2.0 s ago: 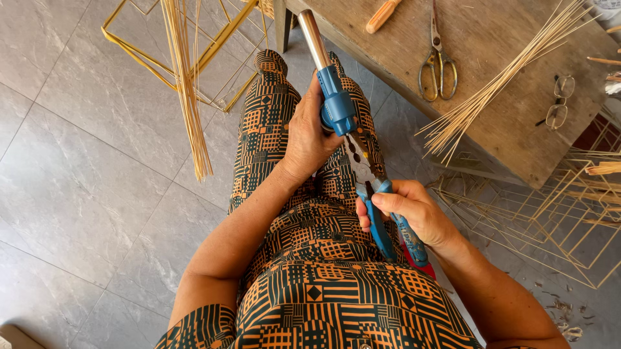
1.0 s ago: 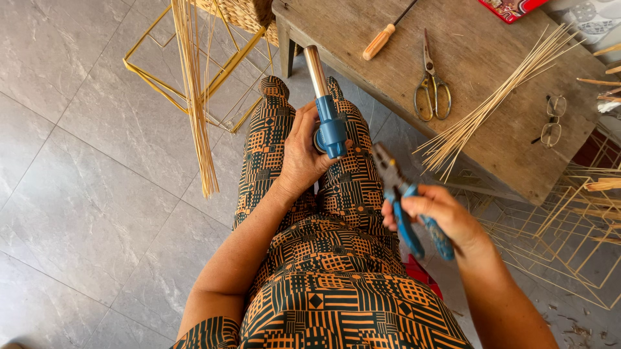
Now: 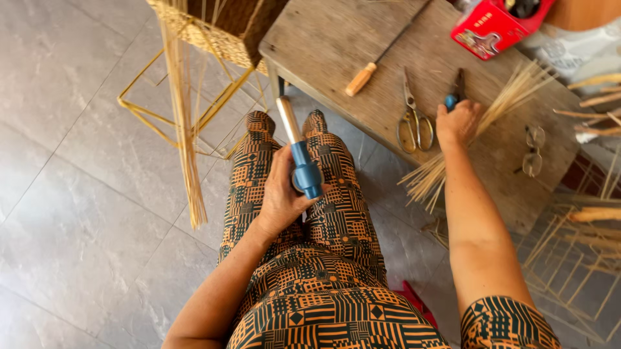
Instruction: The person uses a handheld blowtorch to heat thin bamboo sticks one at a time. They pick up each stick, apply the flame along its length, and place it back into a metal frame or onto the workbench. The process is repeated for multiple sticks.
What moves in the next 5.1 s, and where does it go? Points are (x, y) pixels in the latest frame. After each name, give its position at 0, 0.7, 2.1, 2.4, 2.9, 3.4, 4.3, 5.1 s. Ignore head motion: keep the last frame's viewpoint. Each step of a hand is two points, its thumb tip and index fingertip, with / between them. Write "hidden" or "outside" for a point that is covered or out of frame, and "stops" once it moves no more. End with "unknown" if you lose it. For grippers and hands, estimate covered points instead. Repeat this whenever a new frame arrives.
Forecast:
blue blowtorch with green gas canister: (305, 172) (313, 175) (337, 183) (333, 186) (337, 187) (342, 184) (341, 183) (339, 208)
pair of thin bamboo sticks: hidden hidden hidden (156, 103) (119, 111) (127, 111) (127, 101) (245, 113)
left hand: (330, 189)/(300, 142) (329, 190)/(297, 141) (174, 116)/(170, 120) (157, 110)/(154, 114) (119, 106)/(120, 104) (125, 104)/(128, 98) (133, 100)/(140, 94) (216, 156)/(219, 150)
right hand: (437, 99)/(460, 99) (307, 206)/(314, 166) (331, 204)/(332, 160) (329, 207)/(330, 163) (331, 208)/(333, 164) (337, 206)/(337, 163) (336, 206)/(338, 161) (338, 240)/(331, 185)

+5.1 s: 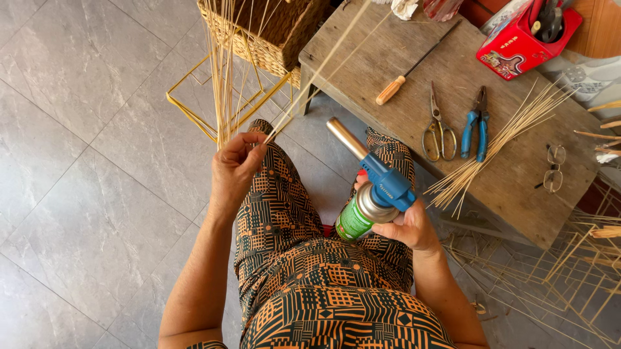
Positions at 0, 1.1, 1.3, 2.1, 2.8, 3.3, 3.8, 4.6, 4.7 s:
blue blowtorch with green gas canister: (377, 198) (423, 173) (437, 166) (393, 188) (452, 157) (411, 182) (434, 169) (399, 180) (391, 187)
pair of thin bamboo sticks: (294, 109) (318, 139) (314, 144) (315, 118) (318, 121) (312, 120) (316, 120) (325, 117) (325, 116)
left hand: (264, 145)/(266, 141) (275, 165)/(280, 158) (273, 169)/(278, 162) (272, 159)/(280, 153) (271, 164)/(278, 158) (271, 160)/(278, 155) (275, 155)/(283, 151) (294, 145)/(304, 143) (293, 145)/(304, 142)
right hand: (375, 228)/(370, 177) (414, 198)/(428, 143) (427, 191)/(444, 135) (393, 215)/(385, 169) (442, 178)/(460, 127) (410, 209)/(406, 156) (428, 193)/(439, 139) (394, 207)/(393, 156) (390, 214)/(384, 164)

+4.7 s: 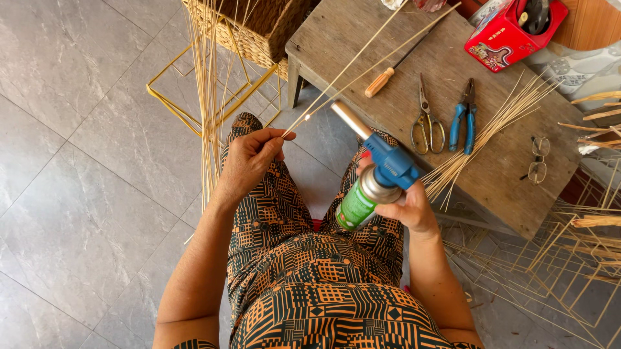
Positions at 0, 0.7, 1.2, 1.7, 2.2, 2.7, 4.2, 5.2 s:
blue blowtorch with green gas canister: (380, 181) (382, 179) (410, 163) (396, 162) (367, 151) (377, 145) (395, 153) (423, 144)
pair of thin bamboo sticks: (312, 110) (315, 96) (283, 70) (274, 61) (263, 91) (297, 112) (305, 107) (314, 106)
left hand: (280, 139)/(291, 136) (285, 130)/(295, 128) (275, 90)/(281, 85) (277, 65)/(281, 59) (303, 104)/(308, 99) (307, 149)/(308, 132) (273, 138)/(281, 141) (267, 150)/(276, 152)
right hand: (379, 208)/(373, 158) (382, 204)/(377, 152) (403, 185)/(415, 133) (390, 187)/(399, 125) (365, 176)/(365, 121) (374, 168)/(377, 118) (393, 177)/(398, 124) (421, 164)/(434, 109)

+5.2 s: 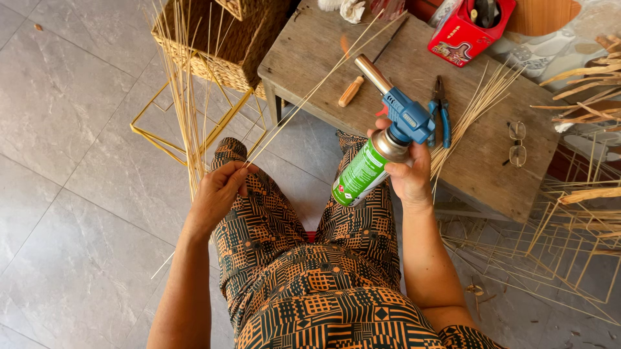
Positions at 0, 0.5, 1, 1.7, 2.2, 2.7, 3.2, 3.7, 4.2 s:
blue blowtorch with green gas canister: (389, 143) (392, 144) (376, 155) (363, 171) (390, 149) (362, 170) (434, 162) (465, 173) (465, 170)
pair of thin bamboo sticks: (285, 122) (281, 126) (280, 128) (279, 131) (281, 127) (275, 123) (289, 77) (353, 80) (367, 56)
left hand: (245, 170)/(255, 171) (241, 174)/(253, 176) (242, 175)/(255, 176) (246, 174)/(258, 175) (246, 176)/(259, 178) (256, 159)/(269, 159) (278, 50)/(288, 44) (357, 68)/(359, 60) (369, 66)/(364, 62)
right hand: (389, 163)/(395, 110) (392, 166)/(394, 111) (376, 176)/(373, 127) (368, 195)/(357, 151) (389, 171)/(392, 120) (367, 194)/(354, 150) (429, 183)/(436, 131) (464, 197)/(474, 141) (462, 193)/(469, 142)

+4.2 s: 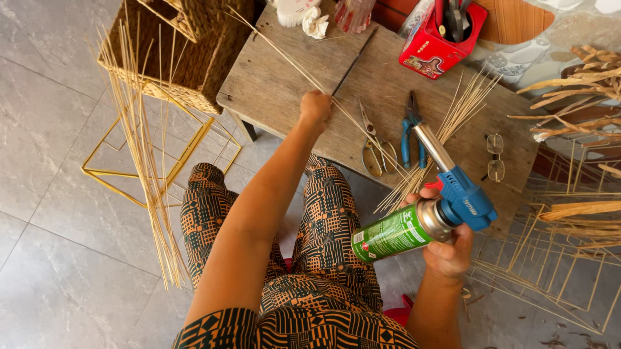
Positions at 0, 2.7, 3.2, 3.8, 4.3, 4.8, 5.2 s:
blue blowtorch with green gas canister: (434, 217) (431, 197) (432, 194) (413, 196) (360, 204) (334, 217) (334, 218)
long metal tool with wooden handle: (336, 91) hidden hidden (475, 29) stops
right hand: (431, 244)/(438, 185) (428, 216)/(435, 177) (429, 212)/(434, 172) (410, 216)/(415, 169) (362, 227)/(361, 169) (337, 241)/(334, 182) (337, 243)/(335, 185)

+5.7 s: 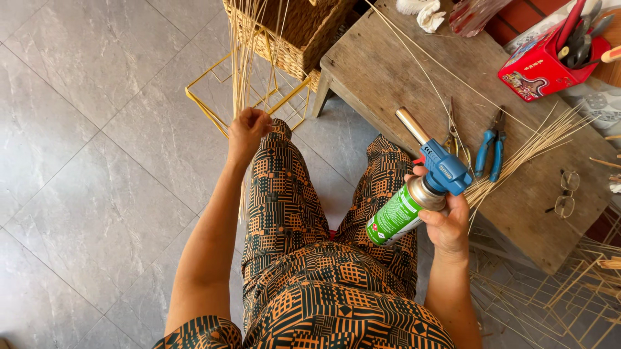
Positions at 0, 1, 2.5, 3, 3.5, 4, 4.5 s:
blue blowtorch with green gas canister: (426, 191) (428, 206) (449, 188) (480, 173) (417, 205) (455, 180) (420, 185)
pair of thin bamboo sticks: (269, 87) (332, 120) (350, 130) (348, 129) (339, 120) (320, 135) (307, 120)
left hand: (266, 114)/(265, 117) (310, 156)/(318, 151) (302, 174)/(310, 166) (303, 176)/(309, 167) (305, 162)/(314, 153) (312, 148)/(320, 141) (316, 128)/(318, 119)
right hand: (423, 213)/(432, 163) (427, 229)/(426, 179) (447, 213)/(446, 164) (476, 196)/(489, 139) (422, 234)/(408, 187) (453, 204)/(458, 147) (430, 213)/(412, 149)

